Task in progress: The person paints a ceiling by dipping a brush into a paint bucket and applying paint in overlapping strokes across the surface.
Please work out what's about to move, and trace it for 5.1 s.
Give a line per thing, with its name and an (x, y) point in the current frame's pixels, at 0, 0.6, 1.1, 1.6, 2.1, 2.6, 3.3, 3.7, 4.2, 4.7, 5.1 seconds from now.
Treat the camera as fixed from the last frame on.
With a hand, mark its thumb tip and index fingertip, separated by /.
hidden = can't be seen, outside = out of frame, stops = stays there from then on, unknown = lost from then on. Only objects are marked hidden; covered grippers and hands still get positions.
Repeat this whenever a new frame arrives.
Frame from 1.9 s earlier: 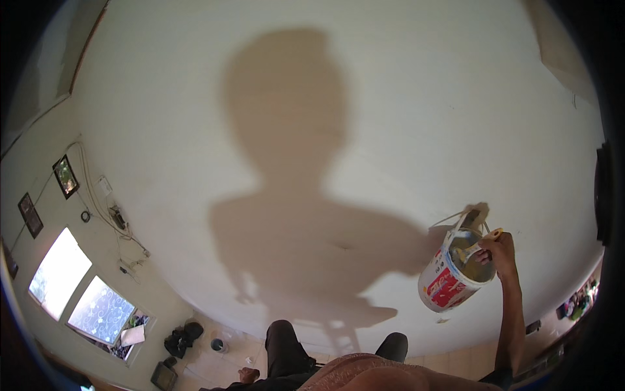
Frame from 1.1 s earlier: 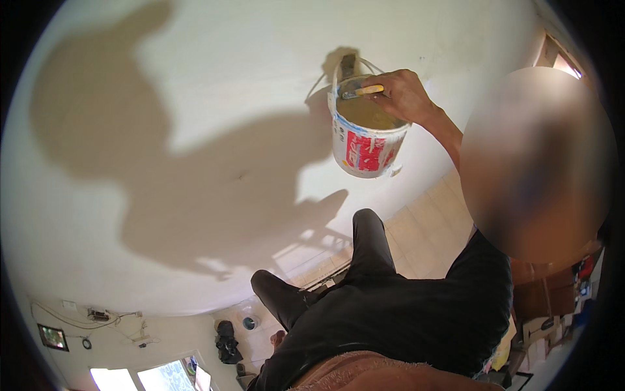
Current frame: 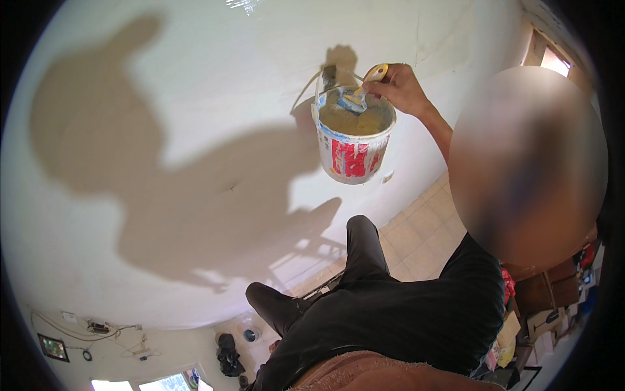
yellow-handled paintbrush: (360, 90) (364, 105) (358, 100) (352, 89) (363, 105) (349, 94) (362, 108) (346, 91) (357, 88) (361, 96) (358, 103)
right hand: (369, 84)/(370, 86) (368, 99)/(368, 99) (365, 94)/(369, 96) (364, 91)/(363, 85) (368, 96)/(370, 101) (361, 99)/(358, 91) (368, 98)/(371, 103) (355, 92)/(355, 86) (363, 86)/(363, 82) (370, 83)/(369, 86) (368, 104)/(363, 99)

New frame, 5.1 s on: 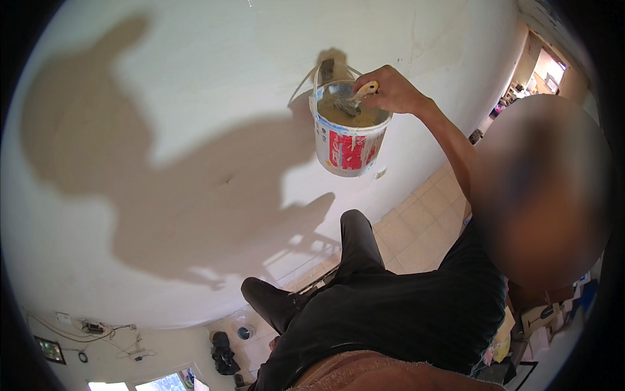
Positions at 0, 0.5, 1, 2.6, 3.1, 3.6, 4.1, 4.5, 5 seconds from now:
left hand: (283, 334)/(282, 336) (283, 334)/(282, 337) (282, 331)/(279, 331) (276, 331)/(269, 332) (282, 337)/(274, 340) (282, 334)/(275, 337) (278, 338)/(268, 341) (290, 336)/(283, 339) (286, 337)/(279, 339)
right hand: (366, 98)/(361, 92) (376, 96)/(370, 89) (387, 77)/(383, 78) unknown

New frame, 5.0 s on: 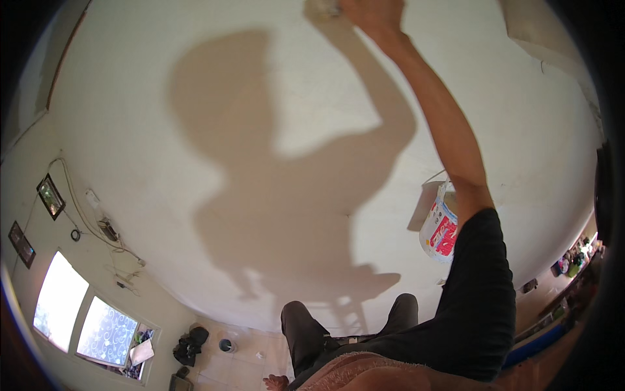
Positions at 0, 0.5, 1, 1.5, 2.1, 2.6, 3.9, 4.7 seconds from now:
yellow-handled paintbrush: (332, 8) (213, 20) (224, 15) (181, 39) (139, 72) (362, 37) (489, 140) (484, 183)
white paint bucket with red label: (440, 225) (440, 225) (440, 225) (440, 225) (440, 225) (440, 225) (440, 225) (471, 215)
left hand: (276, 370)/(267, 368) (275, 368)/(267, 366) (279, 377)/(272, 376) (274, 372)/(267, 371) (273, 372)/(266, 370) (276, 374)/(269, 373) (338, 279)/(344, 280) (414, 228)/(444, 225)
right hand: outside (216, 31)/(220, 29) (219, 31)/(224, 29) (356, 10)/(366, 9) (153, 81)/(155, 75) (383, 10)/(389, 16) (522, 144)/(513, 143) (504, 202)/(498, 198)

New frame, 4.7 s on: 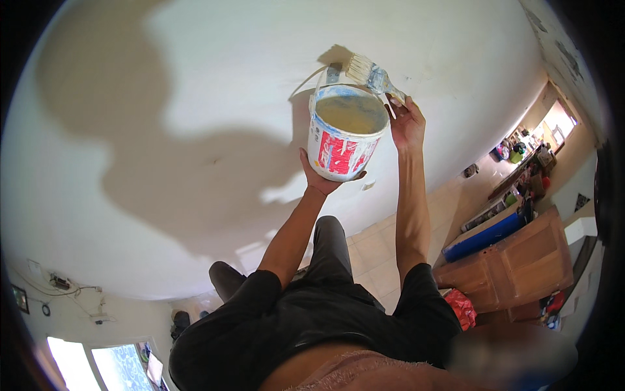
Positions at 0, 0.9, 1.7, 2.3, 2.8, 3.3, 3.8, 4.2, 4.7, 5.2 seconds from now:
yellow-handled paintbrush: (379, 80) (381, 75) (281, 209) (238, 242) (240, 253) (231, 241) (240, 253) (230, 232) (244, 245) (228, 235)
white paint bucket with red label: (345, 134) (354, 132) (268, 220) (241, 251) (254, 256) (242, 257) (239, 254) (238, 251) (230, 249) (229, 254)
left hand: (302, 149)/(339, 136) (310, 146)/(343, 131) (232, 236)/(259, 215) (213, 267)/(224, 248) (219, 275)/(235, 256) (208, 273)/(221, 252) (216, 278)/(224, 258) (212, 273)/(231, 252) (208, 270)/(230, 248) (223, 272)/(232, 251)
right hand: (411, 99)/(403, 96) (416, 95)/(406, 90) (317, 192)/(307, 190) (246, 244)/(241, 235) (248, 256)/(242, 247) (244, 247)/(237, 238) (248, 251)/(246, 242) (243, 241)/(234, 230) (248, 249)/(243, 241) (240, 247)/(232, 237)

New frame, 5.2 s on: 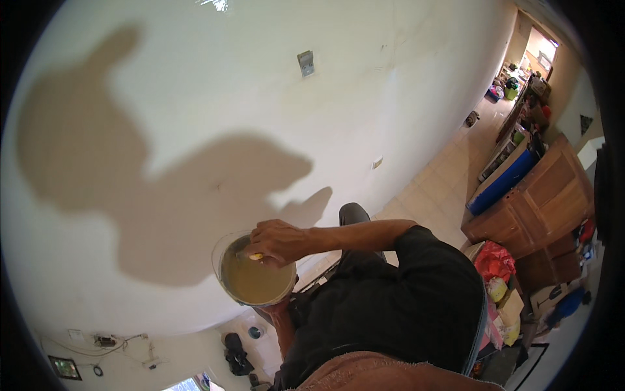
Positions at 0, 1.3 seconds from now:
white paint bucket with red label: (257, 272) (268, 264)
left hand: (256, 290)/(260, 266) (244, 299)/(254, 270)

